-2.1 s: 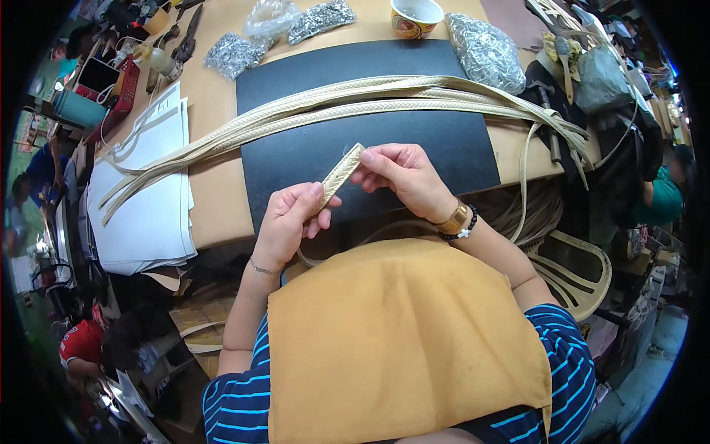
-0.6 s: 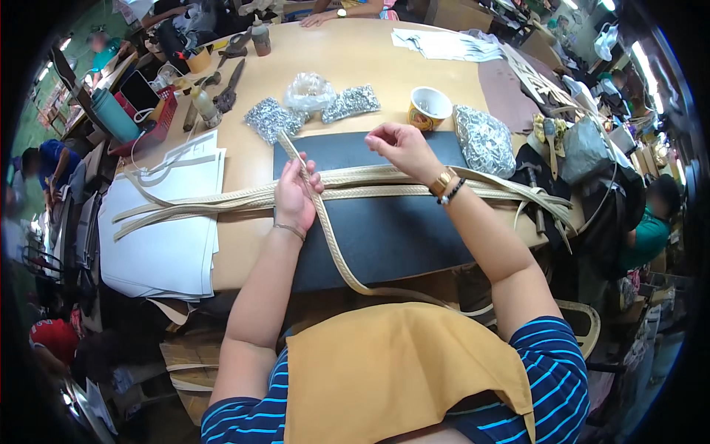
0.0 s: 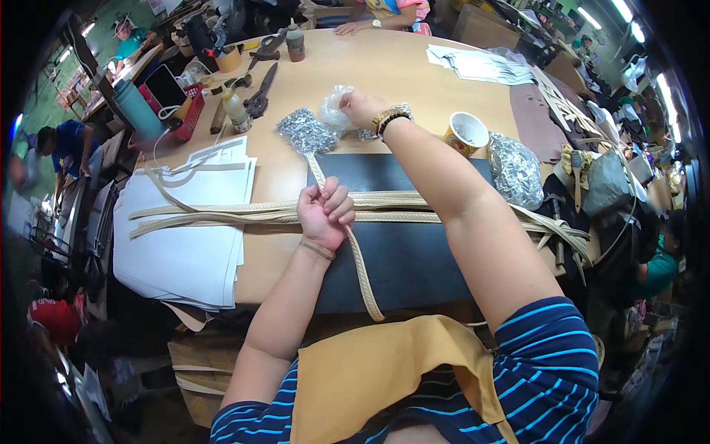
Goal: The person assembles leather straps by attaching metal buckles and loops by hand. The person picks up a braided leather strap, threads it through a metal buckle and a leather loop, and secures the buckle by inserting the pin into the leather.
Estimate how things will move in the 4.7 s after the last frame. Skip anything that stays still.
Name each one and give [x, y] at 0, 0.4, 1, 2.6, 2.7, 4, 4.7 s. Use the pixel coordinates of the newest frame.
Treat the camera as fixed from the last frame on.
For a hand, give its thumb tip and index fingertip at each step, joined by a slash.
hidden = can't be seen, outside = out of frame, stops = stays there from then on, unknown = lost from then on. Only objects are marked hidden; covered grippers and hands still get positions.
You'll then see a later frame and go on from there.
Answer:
left hand: [320, 181]/[322, 198] [317, 180]/[322, 196] [316, 181]/[323, 197] [325, 179]/[333, 196] [327, 179]/[335, 195] [323, 177]/[340, 176] [338, 192]/[350, 191]
right hand: [344, 104]/[342, 105] [306, 138]/[306, 134] [331, 98]/[324, 95] [390, 127]/[392, 124] [393, 125]/[394, 122] [368, 107]/[366, 110] [404, 227]/[399, 224]

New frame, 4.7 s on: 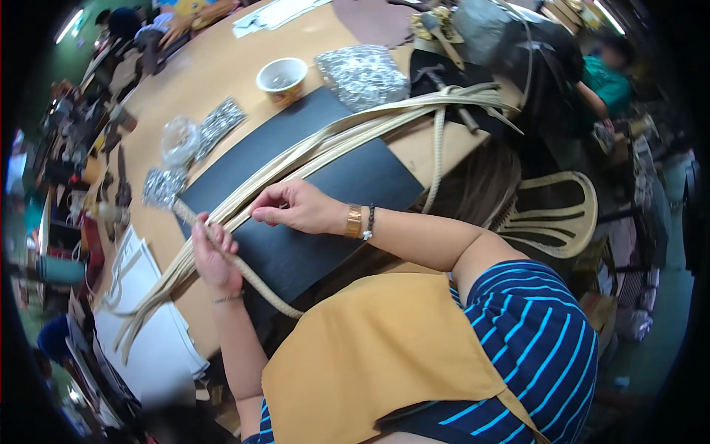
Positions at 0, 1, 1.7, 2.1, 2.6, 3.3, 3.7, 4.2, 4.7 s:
beige braided leather strap: [253, 280] [235, 299] [186, 307] [159, 304] [265, 244] [357, 245] [369, 239] [390, 243] [372, 263]
left hand: [197, 224]/[208, 214] [63, 354]/[69, 364] unknown
right hand: [259, 216]/[257, 215] [360, 290]/[355, 285] [313, 203]/[296, 210] [188, 249]/[159, 262] [420, 117]/[400, 122] [498, 98]/[486, 98] [468, 124]/[467, 131] [474, 146]/[476, 146] [478, 153]/[481, 153]

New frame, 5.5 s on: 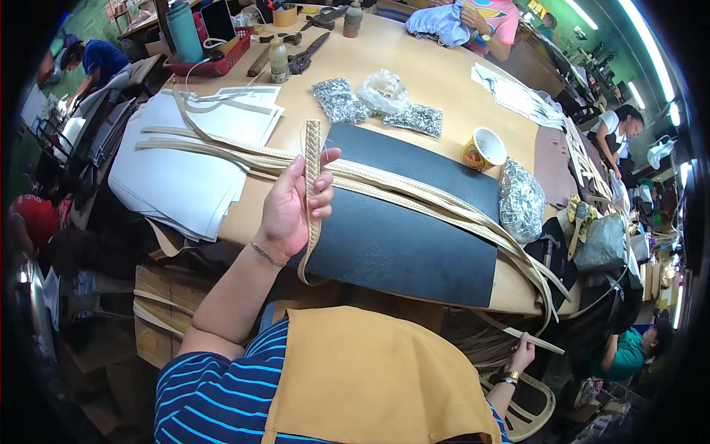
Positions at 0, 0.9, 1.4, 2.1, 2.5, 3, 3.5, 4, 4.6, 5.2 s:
beige braided leather strap: [309, 246] [297, 266] [380, 234] [339, 263] [334, 268] [355, 257] [355, 257] [345, 252] stops
small metal rivet: hidden hidden hidden hidden [377, 256] [383, 227] [371, 228] [385, 220] [398, 213] [398, 213]
left hand: [306, 156]/[337, 153] [316, 169]/[327, 165] [370, 203]/[392, 192] [362, 224]/[366, 197] [358, 226]/[362, 199] [364, 223]/[369, 218] [363, 227]/[367, 222] [348, 219]/[354, 215] [350, 222]/[356, 219] [348, 219]/[354, 212]
right hand: [527, 332]/[523, 335] [558, 314]/[554, 310] [372, 263]/[372, 274] [364, 267]/[364, 272] [385, 259]/[383, 255] [394, 234]/[390, 226] [379, 233]/[377, 229] [400, 217]/[404, 211] [485, 128]/[486, 126] [476, 129]/[483, 123]

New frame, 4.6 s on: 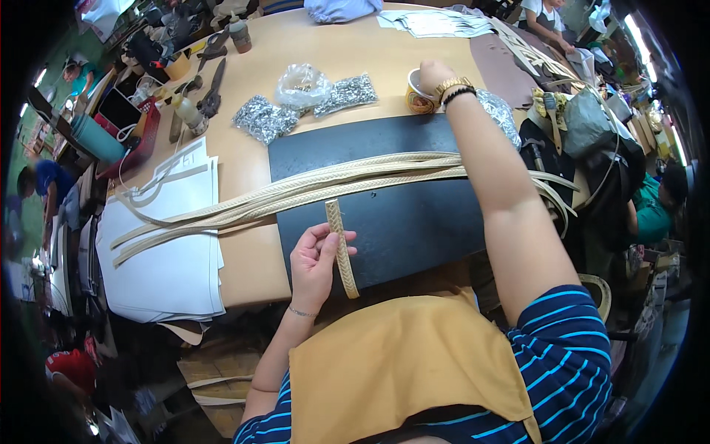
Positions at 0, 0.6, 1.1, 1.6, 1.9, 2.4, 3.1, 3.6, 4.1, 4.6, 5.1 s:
beige braided leather strap: [344, 264] [345, 262] [454, 229] [444, 201] [440, 199] [441, 195] [397, 227] [393, 229] [402, 225] [403, 219] [431, 225]
silver metal buckle: hidden hidden hidden hidden hidden [415, 79] [381, 211] [377, 214] [374, 210] [390, 226] [385, 222]
left hand: [333, 233]/[338, 226] [330, 232]/[333, 221] [433, 112]/[425, 114] [425, 89]/[419, 83] [423, 84]/[418, 82] [412, 79]/[410, 75] [372, 218]/[372, 205] [374, 225]/[367, 209] [368, 217]/[359, 202] [382, 224]/[375, 211] [381, 232]/[376, 221]
right hand: [422, 69]/[421, 67] [413, 76]/[417, 67] [454, 192]/[435, 186] [449, 206]/[433, 208] [445, 207]/[431, 207] [448, 205]/[432, 206] [407, 234]/[393, 243] [403, 237]/[390, 248] [410, 234]/[395, 242] [411, 230]/[397, 235] [412, 222]/[405, 215]

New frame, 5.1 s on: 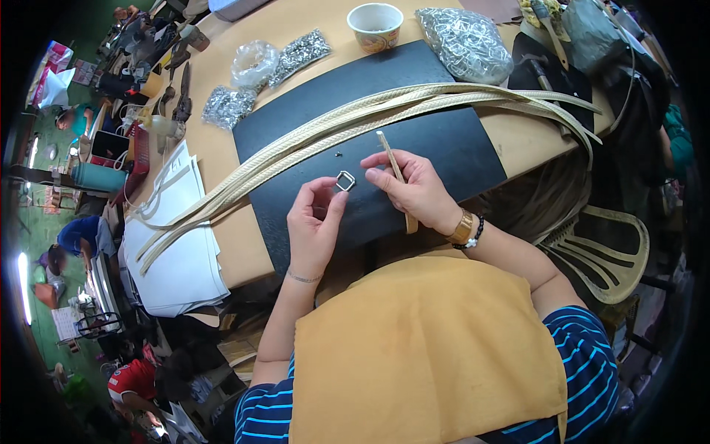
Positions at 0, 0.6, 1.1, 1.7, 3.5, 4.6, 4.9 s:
beige braided leather strap: [397, 174] [387, 174] [366, 178] [351, 176] [343, 232] [345, 233] [350, 229]
silver metal buckle: [345, 181] [348, 182] [330, 170] [348, 177] [351, 189] [349, 204] [351, 199]
left hand: [341, 193]/[337, 181] [333, 178]/[346, 177] [328, 178]/[325, 167] [345, 188]/[344, 177] [346, 193]/[340, 188] [348, 207]/[346, 187] [346, 204]/[344, 180]
right hand: [371, 176]/[366, 168] [361, 185]/[360, 181] [374, 177]/[366, 191] [356, 182]/[353, 198] [359, 194]/[350, 179] [361, 189]/[359, 185] [358, 190]/[359, 185]

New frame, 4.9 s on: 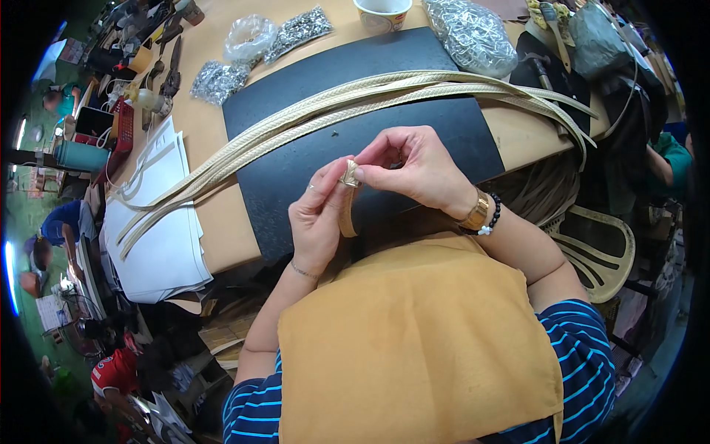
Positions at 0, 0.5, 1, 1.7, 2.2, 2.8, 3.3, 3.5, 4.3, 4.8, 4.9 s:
beige braided leather strap: [346, 213] [359, 208] [359, 209] [362, 212] [359, 211] [362, 204] [346, 206] [337, 204] [329, 215] [329, 238] [322, 236]
silver metal buckle: [348, 181] [348, 176] [352, 180] [351, 184] [351, 170] [349, 152] [331, 158] [316, 146] [307, 181] [312, 215] [303, 198]
left hand: [342, 186]/[341, 160] [344, 180]/[341, 153] [344, 182]/[344, 169] [348, 181]/[348, 161] [348, 173]/[351, 157] [342, 171]/[356, 161] [325, 172]/[338, 163] [310, 160]/[323, 150] [307, 189]/[326, 175] [318, 225]/[310, 217] [310, 212]/[303, 200]
right hand: [359, 171]/[359, 166] [359, 166]/[358, 160] [361, 162]/[358, 153] [367, 187]/[361, 176] [365, 177]/[356, 163] [376, 170]/[357, 164] [360, 169]/[344, 163] [346, 137]/[334, 131] [327, 179]/[312, 171] [339, 184]/[326, 170] [345, 173]/[330, 162]

